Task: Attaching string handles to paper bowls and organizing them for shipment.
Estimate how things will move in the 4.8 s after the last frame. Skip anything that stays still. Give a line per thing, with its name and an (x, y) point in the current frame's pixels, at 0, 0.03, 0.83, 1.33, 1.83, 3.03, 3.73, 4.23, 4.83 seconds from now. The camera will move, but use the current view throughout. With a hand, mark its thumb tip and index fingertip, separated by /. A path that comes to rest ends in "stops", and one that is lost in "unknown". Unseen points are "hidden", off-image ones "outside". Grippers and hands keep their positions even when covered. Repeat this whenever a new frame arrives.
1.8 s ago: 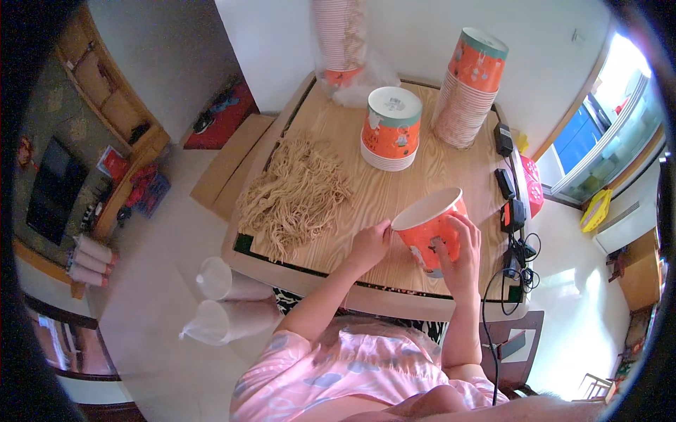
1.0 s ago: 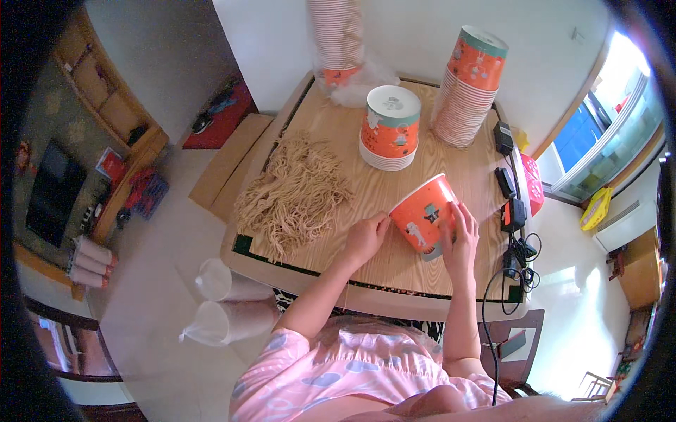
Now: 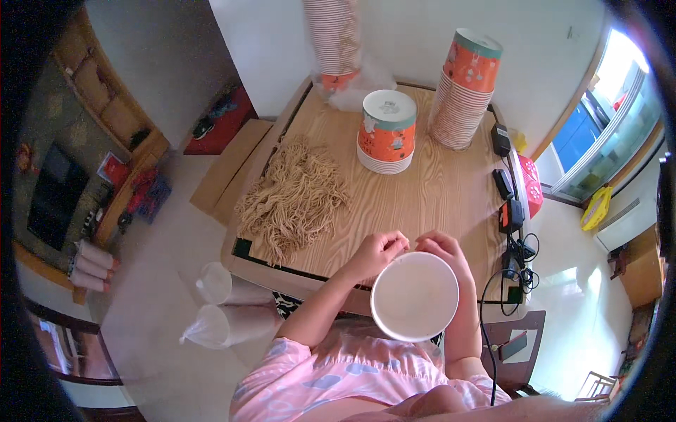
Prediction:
orange paper bowl with white inside: (415, 295) (414, 298) (408, 293) (409, 288) (413, 280) (409, 276) stops
beige string handle: (410, 247) (410, 245) (406, 245) (411, 243) (410, 227) (410, 223) (409, 218) stops
left hand: (403, 241)/(403, 248) (404, 242)/(403, 249) (398, 241)/(388, 253) (405, 246)/(412, 244) (406, 229)/(405, 228) (410, 225)/(408, 225) (407, 209)/(407, 215) stops
right hand: (430, 239)/(423, 242) (425, 241)/(418, 243) (414, 238)/(416, 243) (412, 230)/(412, 235) (415, 215)/(413, 222) (414, 214)/(411, 218) (414, 219)/(419, 215) (419, 216)/(423, 212) (412, 222)/(416, 217)

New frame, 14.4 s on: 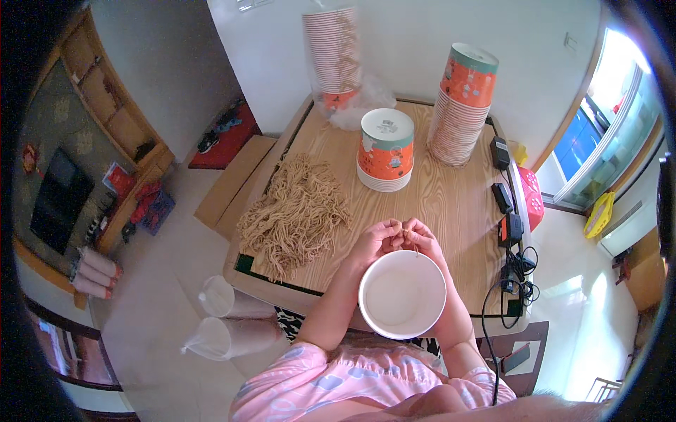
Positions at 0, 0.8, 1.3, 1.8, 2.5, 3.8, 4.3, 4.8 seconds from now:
orange paper bowl with white inside: (401, 293) (390, 333) (388, 338) (379, 337) (385, 339) (401, 332) (397, 340) (398, 333)
beige string handle: (405, 233) (401, 264) (397, 271) (387, 279) (400, 302) (408, 289) (393, 289) (406, 310)
left hand: (397, 224)/(399, 230) (396, 263)/(395, 263) (393, 271)/(390, 272) (369, 266)/(368, 264) (394, 301)/(395, 297) (403, 280)/(403, 276) (379, 280)/(376, 277) (392, 309)/(399, 300)
right hand: (409, 230)/(407, 233) (405, 264)/(404, 264) (401, 271)/(401, 271) (404, 298)/(407, 299) (406, 305)/(406, 305) (410, 283)/(409, 286) (405, 303)/(404, 305) (411, 311)/(414, 308)

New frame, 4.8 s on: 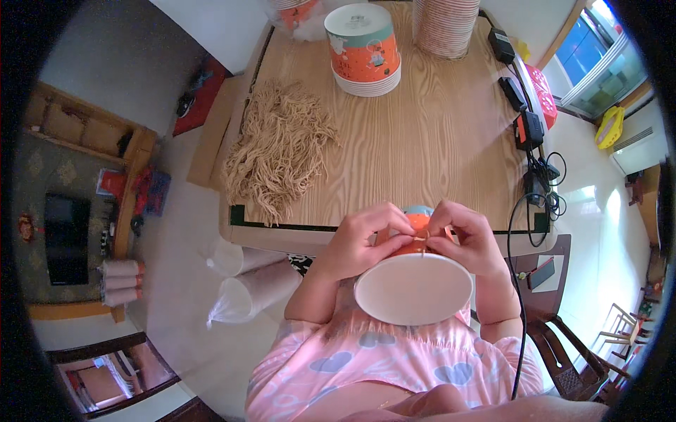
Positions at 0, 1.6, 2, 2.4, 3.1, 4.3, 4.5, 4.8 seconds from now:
orange paper bowl with white inside: (414, 272) (413, 256) (412, 255) (413, 254) stops
left hand: (404, 241)/(410, 229) (412, 236)/(409, 233) (409, 231)/(404, 229) (405, 239)/(418, 217) (411, 245)/(408, 236) (416, 240)/(418, 230) stops
right hand: (427, 242)/(431, 238) (429, 275)/(424, 253) (431, 275)/(426, 255) (435, 277)/(427, 261) (436, 266)/(431, 248) stops

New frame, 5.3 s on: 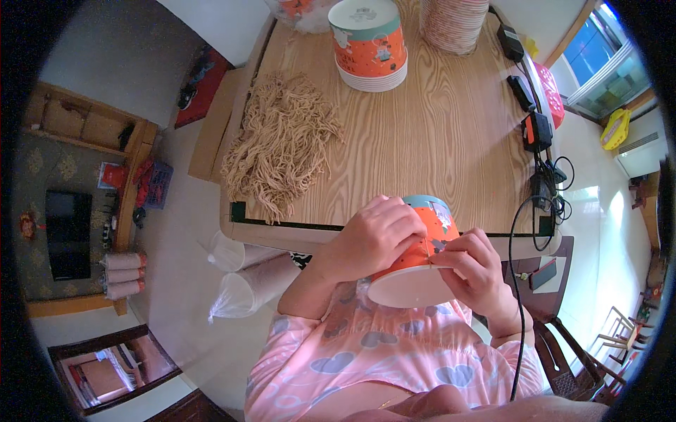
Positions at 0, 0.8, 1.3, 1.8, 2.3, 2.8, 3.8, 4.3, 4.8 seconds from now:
orange paper bowl with white inside: (418, 254) (422, 252) (424, 258) (423, 258) (424, 262) (423, 264) (418, 177) (397, 213) (377, 212)
beige string handle: (427, 251) (429, 252) (428, 259) (430, 258) (416, 251) (415, 256) (470, 200) (455, 217) (434, 221)
left hand: (418, 240)/(417, 232) (417, 258)/(421, 247) (412, 268)/(415, 261) (414, 266)/(414, 258) (399, 250)/(399, 241) (404, 253)/(405, 245) (372, 198)/(353, 168) (350, 192)/(353, 181) (331, 193)/(334, 181)
right hand: (441, 270)/(438, 258) (441, 262)/(445, 250) (436, 258)/(432, 247) (440, 248)/(442, 245) (443, 261)/(446, 252) (444, 269)/(439, 262) (463, 193)/(480, 158) (459, 218)/(453, 211) (438, 227)/(441, 203)

